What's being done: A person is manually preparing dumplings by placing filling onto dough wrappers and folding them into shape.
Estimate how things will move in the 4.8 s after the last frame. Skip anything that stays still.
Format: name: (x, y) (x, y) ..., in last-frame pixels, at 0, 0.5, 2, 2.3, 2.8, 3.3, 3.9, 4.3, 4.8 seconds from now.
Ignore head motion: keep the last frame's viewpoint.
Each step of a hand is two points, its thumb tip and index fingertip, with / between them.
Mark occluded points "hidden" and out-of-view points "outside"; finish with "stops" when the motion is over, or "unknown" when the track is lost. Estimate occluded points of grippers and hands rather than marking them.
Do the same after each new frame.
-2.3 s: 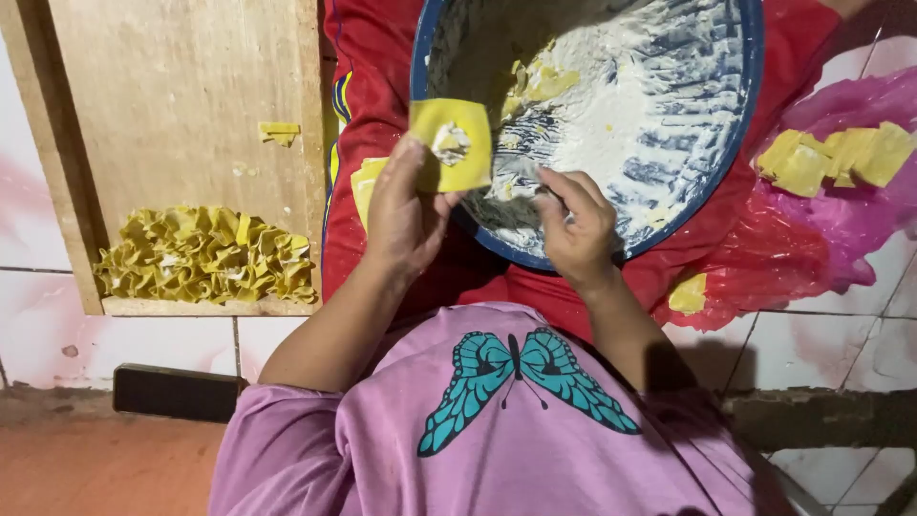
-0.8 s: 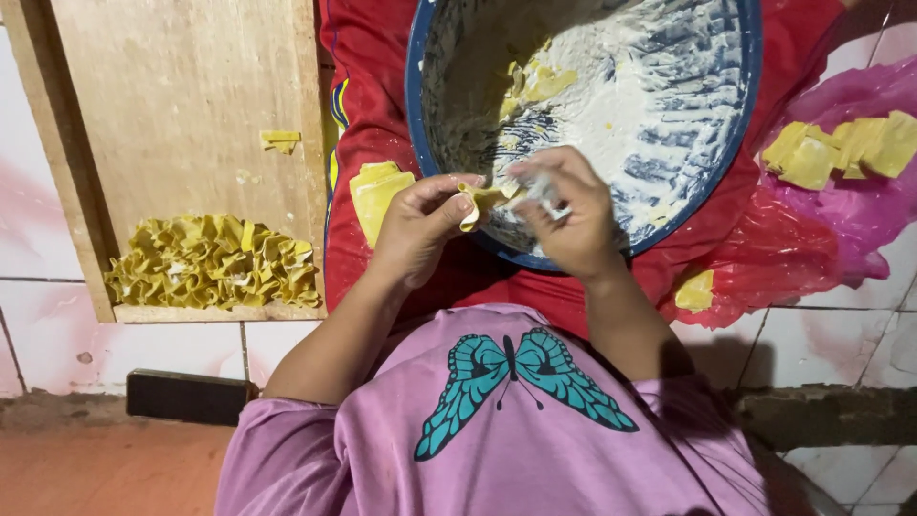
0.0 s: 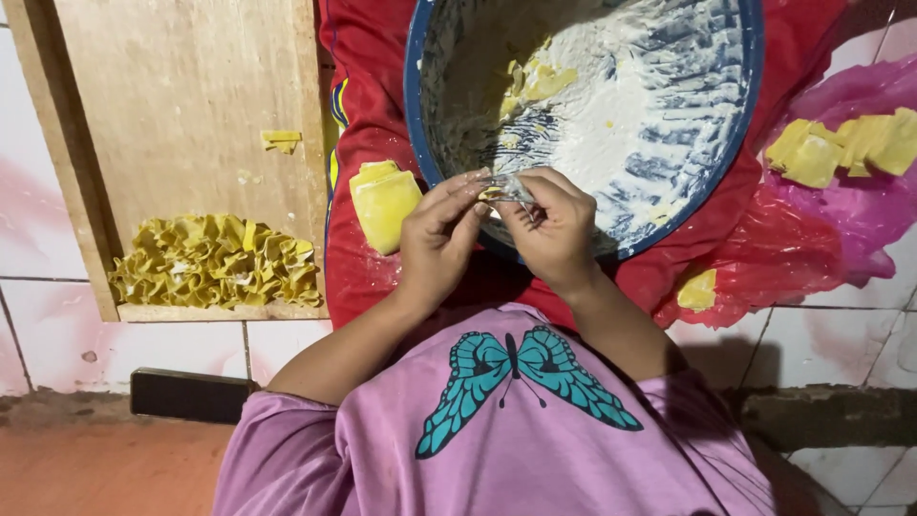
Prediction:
metal fork: (519, 196) (524, 163) (518, 137) (531, 144) (499, 143) (509, 144) (526, 157) (512, 174) (508, 174)
yellow dumpling wrapper: (489, 193) (268, 200) hidden hidden hidden hidden hidden hidden hidden
yellow dumpling wrapper: hidden (393, 204) (393, 204) (393, 204) (385, 191) (407, 186) (471, 190) (470, 201) (466, 195)
left hand: (487, 206)/(488, 184) (272, 197)/(254, 192) (412, 241)/(414, 232) (413, 243)/(412, 239) (382, 212)/(384, 218) (371, 188)/(380, 184) (441, 196)/(446, 200) (464, 198)/(464, 202) (471, 209)/(467, 211)
right hand: (498, 191)/(503, 188) (509, 168)/(515, 162) (535, 150)/(530, 152) (546, 154)/(543, 159) (507, 149)/(500, 150) (505, 174)/(518, 171) (490, 186)/(504, 178) (480, 203)/(487, 206) (479, 199)/(480, 206)

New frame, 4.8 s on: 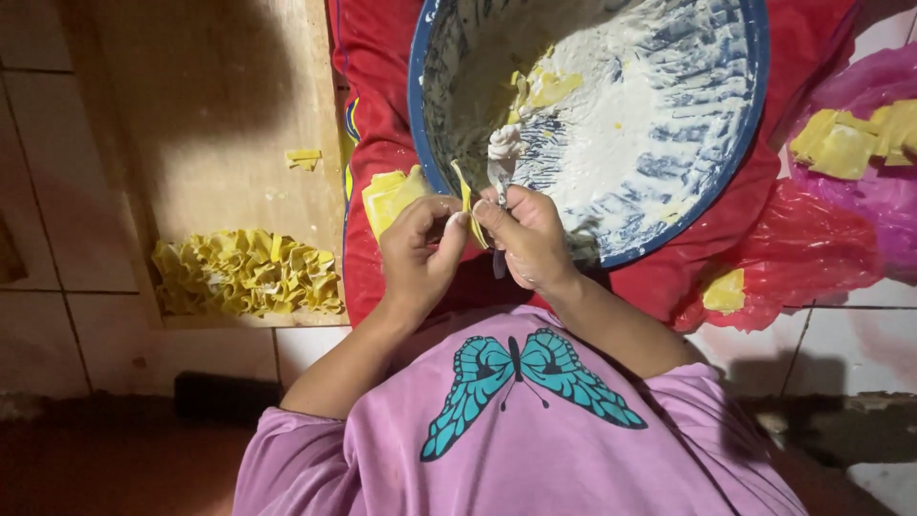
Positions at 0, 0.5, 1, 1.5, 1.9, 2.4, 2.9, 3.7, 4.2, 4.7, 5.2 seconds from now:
metal fork: (500, 178) (512, 173) (469, 166) (471, 200) (525, 194) (505, 149) (507, 145) (529, 181) (548, 158) (548, 157) (576, 145)
yellow dumpling wrapper: (464, 201) (416, 209) (358, 204) (434, 186) (415, 174) (404, 176) (420, 172) (484, 143) (493, 158) (494, 172) (512, 154)
yellow dumpling wrapper: (477, 228) (463, 208) (393, 213) stops
left hand: (463, 213)/(459, 215) (396, 213)/(393, 211) (342, 207)/(343, 201) (393, 175)/(415, 162) (372, 159)/(406, 156) (361, 165)/(376, 187) (378, 160)/(392, 190) (444, 114)/(461, 154) (475, 121)/(492, 149) (489, 132)/(515, 160) (500, 146)/(510, 128)
right hand: (473, 203)/(475, 210) (481, 202)/(492, 197) (451, 201)/(454, 196) (492, 209)/(478, 193) (541, 198)/(525, 185) (525, 166)/(527, 175) (529, 145)/(519, 142) (516, 185)/(501, 161) (519, 146)/(519, 139) (510, 159)/(506, 134) (519, 153)/(531, 140)

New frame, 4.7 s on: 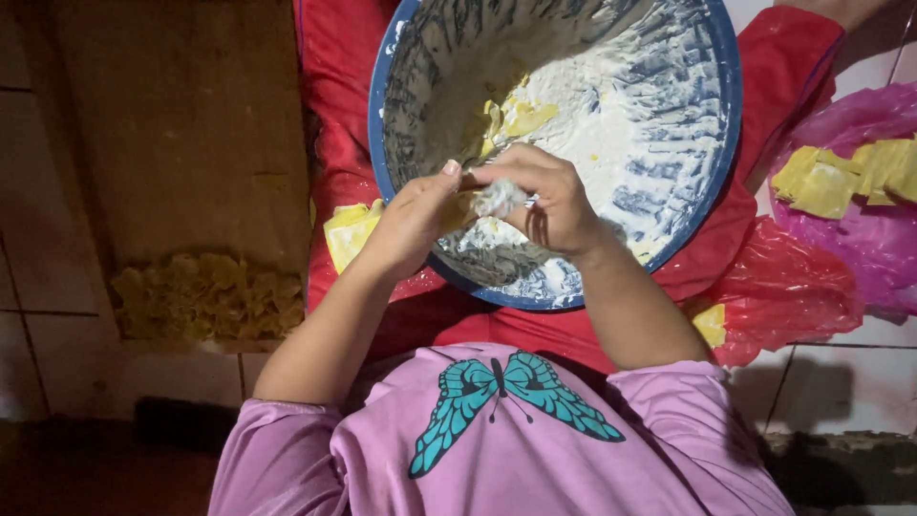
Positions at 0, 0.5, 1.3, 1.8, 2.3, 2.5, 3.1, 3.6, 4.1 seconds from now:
metal fork: (513, 201) (543, 188) (539, 166) (535, 157) (508, 170) (508, 174) (523, 164) (507, 148) (486, 152)
yellow dumpling wrapper: (460, 211) (480, 193) (475, 193) (480, 187) (482, 182) (480, 186) (479, 202) (316, 206) (99, 266)
left hand: (455, 171)/(483, 198) (466, 186)/(480, 164) (460, 187)/(466, 170) (468, 185)/(463, 171) (472, 187)/(469, 168) (484, 192)/(475, 185) (479, 195)/(496, 168) (345, 204)/(338, 195) (108, 267)/(101, 263)
right hand: (473, 202)/(470, 175) (484, 194)/(497, 181) (502, 171)/(499, 170) (502, 170)/(499, 162) (501, 183)/(488, 170) (499, 183)/(493, 175) (492, 187)/(496, 160) (497, 164)/(499, 140) (495, 166)/(482, 144)

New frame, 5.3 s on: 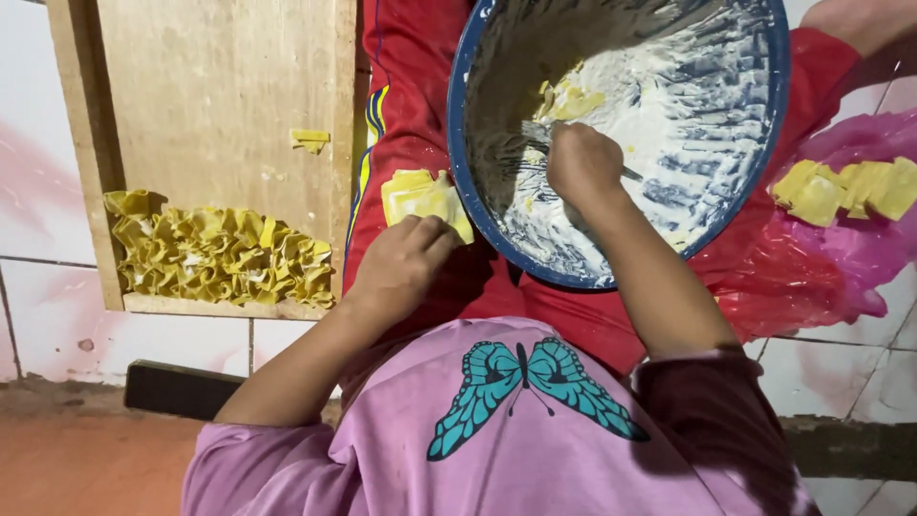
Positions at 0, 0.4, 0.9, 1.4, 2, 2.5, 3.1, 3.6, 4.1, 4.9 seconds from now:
metal fork: (545, 142) (532, 149) (535, 152) (532, 191) (533, 213) (578, 203) (548, 229) (572, 201) (548, 214) (525, 193)
yellow dumpling wrapper: (430, 209) (416, 208) (424, 173) (492, 180) (505, 197) (516, 206) (511, 214) (507, 214) (519, 214) (286, 187)
left hand: (448, 243)/(450, 238) (381, 197)/(392, 198) (413, 146)/(418, 167) (465, 155)/(470, 172) (488, 178)/(519, 176) (480, 192)/(506, 175) (505, 214)/(510, 189) (497, 210)/(503, 194) (511, 216)/(515, 197) (287, 187)/(281, 185)
right hand: (554, 152)/(558, 151) (539, 154)/(536, 156) (551, 168)/(540, 164) (544, 204)/(546, 187) (524, 208)/(528, 190) (537, 203)/(544, 191) (517, 227)/(523, 212) (540, 220)/(541, 203) (517, 233)/(536, 207) (512, 195)/(510, 189)

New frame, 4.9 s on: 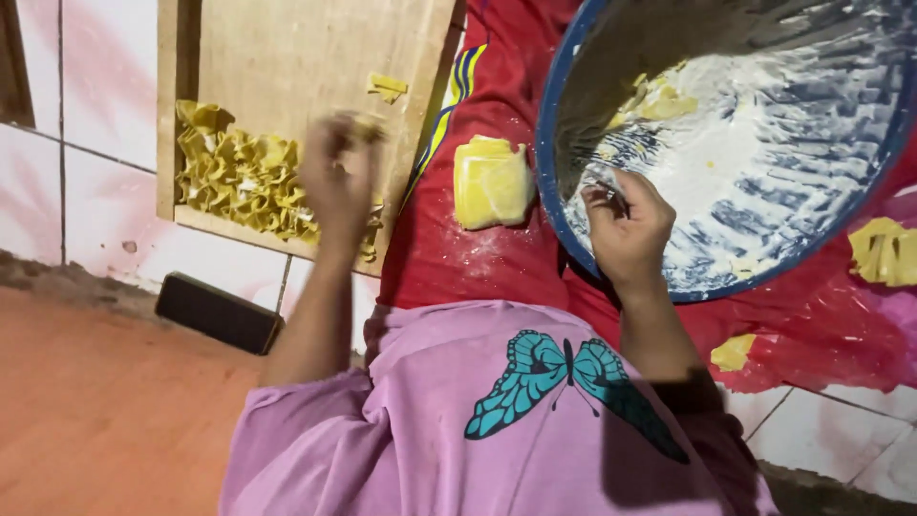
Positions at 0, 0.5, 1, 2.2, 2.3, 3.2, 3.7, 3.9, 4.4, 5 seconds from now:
metal fork: (606, 186) (603, 183) (636, 165) (596, 154) (602, 147) (633, 195) (599, 211) (600, 209) (618, 228) (589, 227)
yellow dumpling wrapper: (364, 132) (226, 115) hidden hidden hidden hidden hidden hidden hidden hidden
yellow dumpling wrapper: (494, 189) (494, 189) (494, 189) (498, 171) (508, 167) (530, 148) (547, 218) (541, 221) (571, 214) (563, 202)
left hand: (366, 131)/(362, 128) (220, 111)/(213, 116) (398, 138)/(402, 143) (492, 165)/(491, 159) (509, 148)/(506, 162) (504, 128)/(522, 122) (571, 170)/(592, 203) (561, 176)/(585, 194) (576, 206)/(587, 190) (569, 207)/(574, 191)
right hand: (591, 186)/(591, 179) (595, 180)/(596, 195) (642, 176)/(640, 167) (602, 155)/(598, 161) (608, 155)/(600, 155) (630, 195)/(632, 177) (590, 200)/(597, 193) (581, 205)/(587, 182) (588, 218)/(594, 207) (584, 210)/(579, 200)

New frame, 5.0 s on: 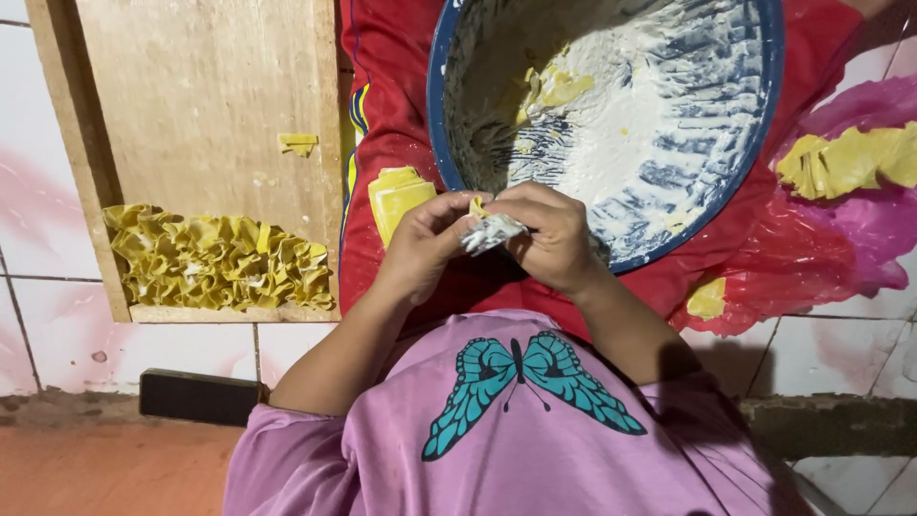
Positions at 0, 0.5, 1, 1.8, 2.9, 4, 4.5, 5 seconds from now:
metal fork: (496, 231) (545, 188) (515, 204) (517, 187) (537, 185) (499, 156) (492, 172) (478, 195)
yellow dumpling wrapper: (477, 209) (490, 213) (499, 210) (192, 213) hidden hidden hidden hidden
yellow dumpling wrapper: (403, 209) (403, 209) (403, 209) (403, 209) (403, 209) (466, 195) (390, 190) (435, 183)
yellow dumpling wrapper: hidden hidden hidden hidden hidden (477, 211) (463, 196) (468, 222)
left hand: (480, 214)/(483, 197) (480, 215)/(481, 199) (487, 222)/(492, 194) (196, 208)/(186, 212) (437, 244)/(435, 241) (474, 204)/(471, 208) (341, 182)/(361, 174) (397, 179)/(415, 170)
right hand: (486, 216)/(478, 208) (523, 207)/(519, 214) (504, 207)/(508, 202) (506, 185)/(501, 190) (547, 186)/(550, 189) (479, 206)/(501, 178) (490, 200)/(505, 179) (500, 203)/(493, 188)

